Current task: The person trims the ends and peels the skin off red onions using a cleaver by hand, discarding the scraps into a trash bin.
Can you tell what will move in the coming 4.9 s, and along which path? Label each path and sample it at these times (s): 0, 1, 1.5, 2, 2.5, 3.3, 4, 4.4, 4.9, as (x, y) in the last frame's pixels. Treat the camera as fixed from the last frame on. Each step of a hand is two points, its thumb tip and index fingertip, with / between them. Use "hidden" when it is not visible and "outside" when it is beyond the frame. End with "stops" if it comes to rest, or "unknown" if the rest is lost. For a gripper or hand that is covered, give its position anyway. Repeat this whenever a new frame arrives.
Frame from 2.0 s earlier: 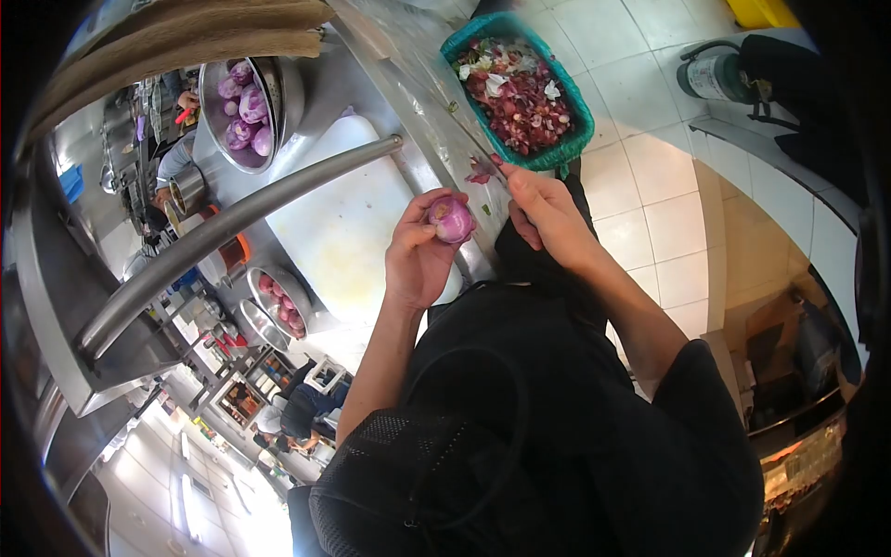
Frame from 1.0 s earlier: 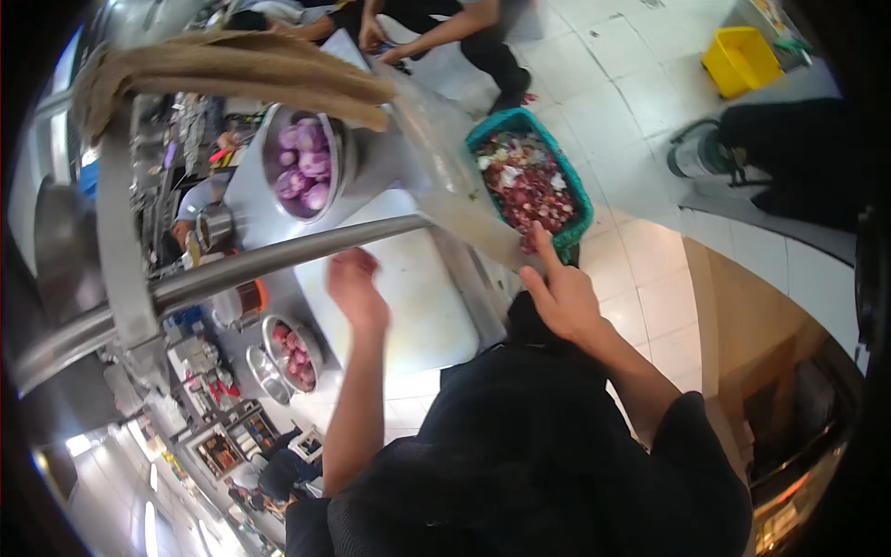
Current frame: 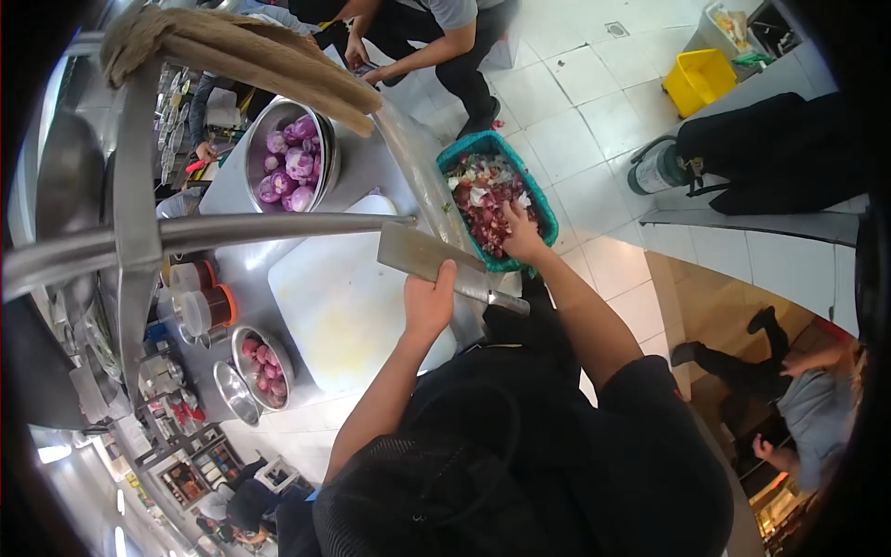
steel cleaver: (437, 262) (451, 259) (454, 275) (511, 253) (521, 264) (504, 275) (362, 285) stops
red onion: hidden hidden hidden hidden (388, 340) (379, 326) (369, 332) stops
left hand: (448, 259)/(450, 259) (327, 348)/(318, 318) (253, 338)/(234, 343) (235, 333)/(228, 336) (406, 324)/(378, 311) (389, 320)/(354, 311) (365, 338)/(331, 333) (379, 346)/(336, 344) (353, 201)/(318, 216)
right hand: (499, 228)/(507, 199) (455, 331)/(458, 295) (457, 329)/(464, 294) (530, 295)/(534, 264) (528, 270)/(533, 264) (545, 297)/(529, 261) (543, 349)/(548, 306) (598, 340)/(582, 312) (602, 195)/(593, 184)

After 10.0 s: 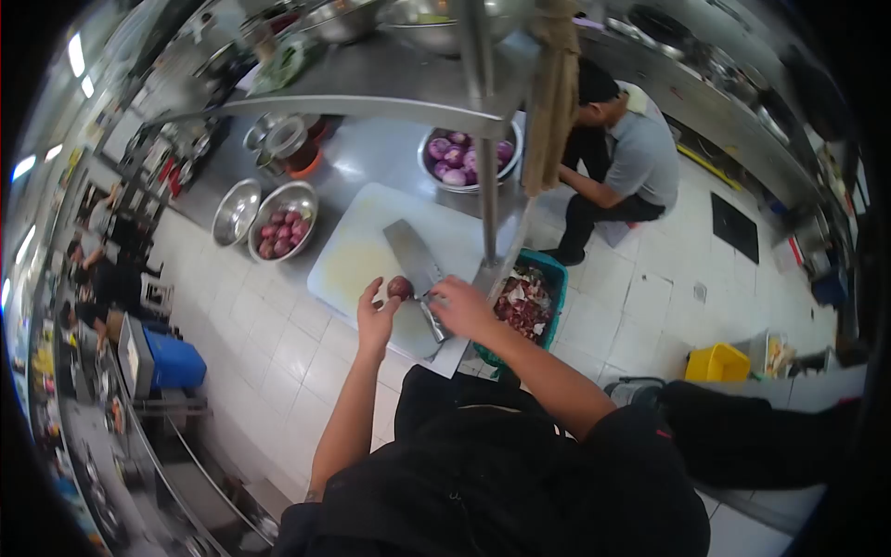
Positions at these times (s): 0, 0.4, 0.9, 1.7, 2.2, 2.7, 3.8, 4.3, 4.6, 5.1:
steel cleaver: (415, 260) (417, 257) (421, 274) (424, 279) (424, 279) (424, 279) (445, 276) (434, 274) (432, 269) (431, 287)
red onion: (400, 288) (401, 287) (394, 289) (391, 289) (388, 292) (390, 290) (413, 291) stops
trash bin with green liner: (528, 304) (528, 304) (528, 304) (528, 304) (524, 313) (531, 330) stops
left hand: (396, 292)/(383, 277) (404, 288)/(396, 276) (397, 293)/(394, 273) (391, 284)/(389, 276) (392, 284)/(389, 278) (395, 287)/(388, 280) (416, 297)/(414, 276) stops
right hand: (438, 303)/(438, 290) (428, 307)/(427, 286) (424, 319)/(435, 301) (553, 389)/(540, 387) (557, 363)/(541, 367) (531, 395)/(527, 409) (435, 315)/(446, 309) (426, 314)/(434, 310) (424, 313)/(432, 307) (423, 321)/(432, 318)

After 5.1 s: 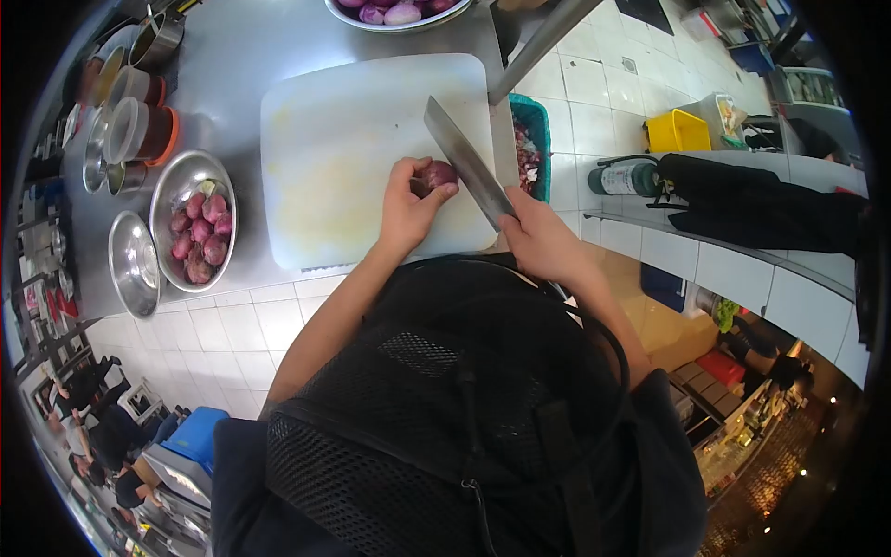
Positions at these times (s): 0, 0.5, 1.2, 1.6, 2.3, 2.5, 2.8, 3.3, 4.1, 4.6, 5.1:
steel cleaver: (466, 160) (435, 125) (459, 143) (456, 147) (437, 127) (467, 130) (523, 139) (531, 166) (532, 160) (529, 140) (528, 158)
red onion: (437, 177) (412, 186) (440, 182) (440, 181) (440, 179) (402, 174) (405, 197) (482, 186) (556, 166) (539, 182) (544, 193)
left hand: (450, 183)/(428, 158) (409, 193)/(408, 168) (451, 195)/(433, 165) (452, 193)/(436, 162) (446, 187)/(429, 157) (394, 170)/(389, 148) (385, 191)/(394, 168) (475, 181)/(470, 154) (552, 166)/(549, 155) (549, 173)/(536, 157) (554, 169)/(550, 159)
right hand: (500, 209)/(502, 198) (460, 183)/(465, 166) (498, 202)/(497, 184) (495, 206)/(493, 187) (465, 185)/(468, 164) (497, 185)/(499, 164) (559, 192)/(558, 169) (564, 218)/(560, 197) (585, 208)/(593, 166) (581, 196)/(568, 166) (584, 203)/(584, 165)

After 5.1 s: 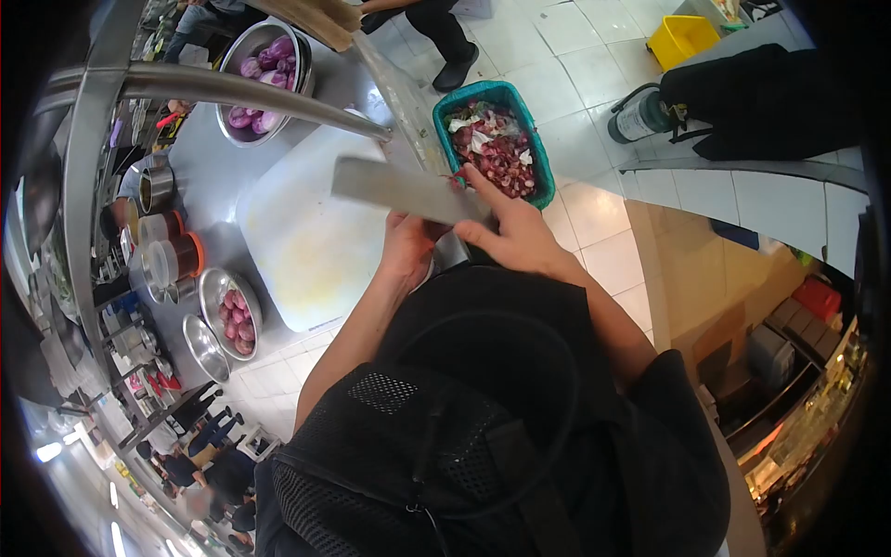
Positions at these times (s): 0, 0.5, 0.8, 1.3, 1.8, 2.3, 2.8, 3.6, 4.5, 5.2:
steel cleaver: (408, 192) (432, 158) (454, 143) (404, 190) (455, 132) (410, 184) (411, 192) (416, 180) (449, 132) (414, 196)
red onion: (436, 220) (448, 203) (444, 199) (442, 183) (446, 196) (449, 182) (447, 183) (448, 187) (446, 198) (450, 185)
left hand: (431, 193)/(437, 178) (441, 195)/(445, 178) (434, 194)/(442, 177) (429, 187)/(436, 175) (434, 193)/(445, 176) (437, 186)/(441, 174) (439, 185)/(444, 174) (435, 184)/(443, 171) (434, 190)/(448, 173) (452, 185)/(452, 167)
right hand: (460, 223)/(476, 165) (477, 207)/(471, 177) (490, 185)/(490, 156) (456, 223)/(467, 165) (492, 159)/(472, 162) (467, 212)/(480, 150) (463, 222)/(475, 162) (470, 215)/(479, 164) (491, 165)/(472, 165) (464, 222)/(480, 163)

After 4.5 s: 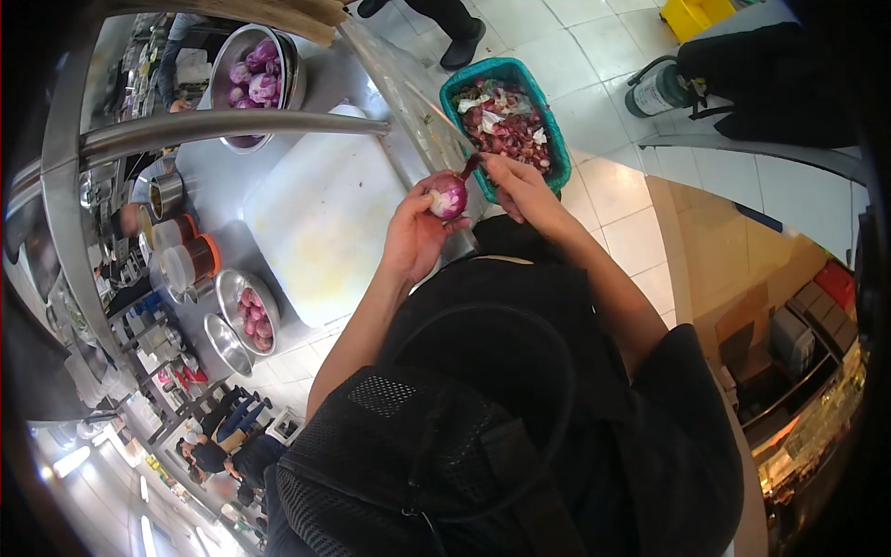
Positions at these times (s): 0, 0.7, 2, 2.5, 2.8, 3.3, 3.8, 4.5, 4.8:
steel cleaver: (445, 124) (411, 197) (408, 189) (442, 140) (453, 121) (407, 190) (428, 152) (424, 149) (408, 199)
red onion: (445, 196) (450, 181) (446, 178) (453, 196) (451, 200) (449, 180) (457, 200) (448, 194) (448, 185)
left hand: (431, 189)/(448, 169) (451, 182)/(452, 162) (438, 178)/(446, 168) (443, 190)/(449, 171) (435, 193)/(446, 170) (443, 182)/(448, 165) stops
right hand: (492, 159)/(474, 157) (463, 223)/(481, 156) (462, 220)/(480, 161) (491, 172)/(476, 163) (500, 157)/(483, 155) (471, 216)/(482, 158) (477, 195)/(475, 164) (481, 183)/(481, 151) (469, 225)/(477, 166)

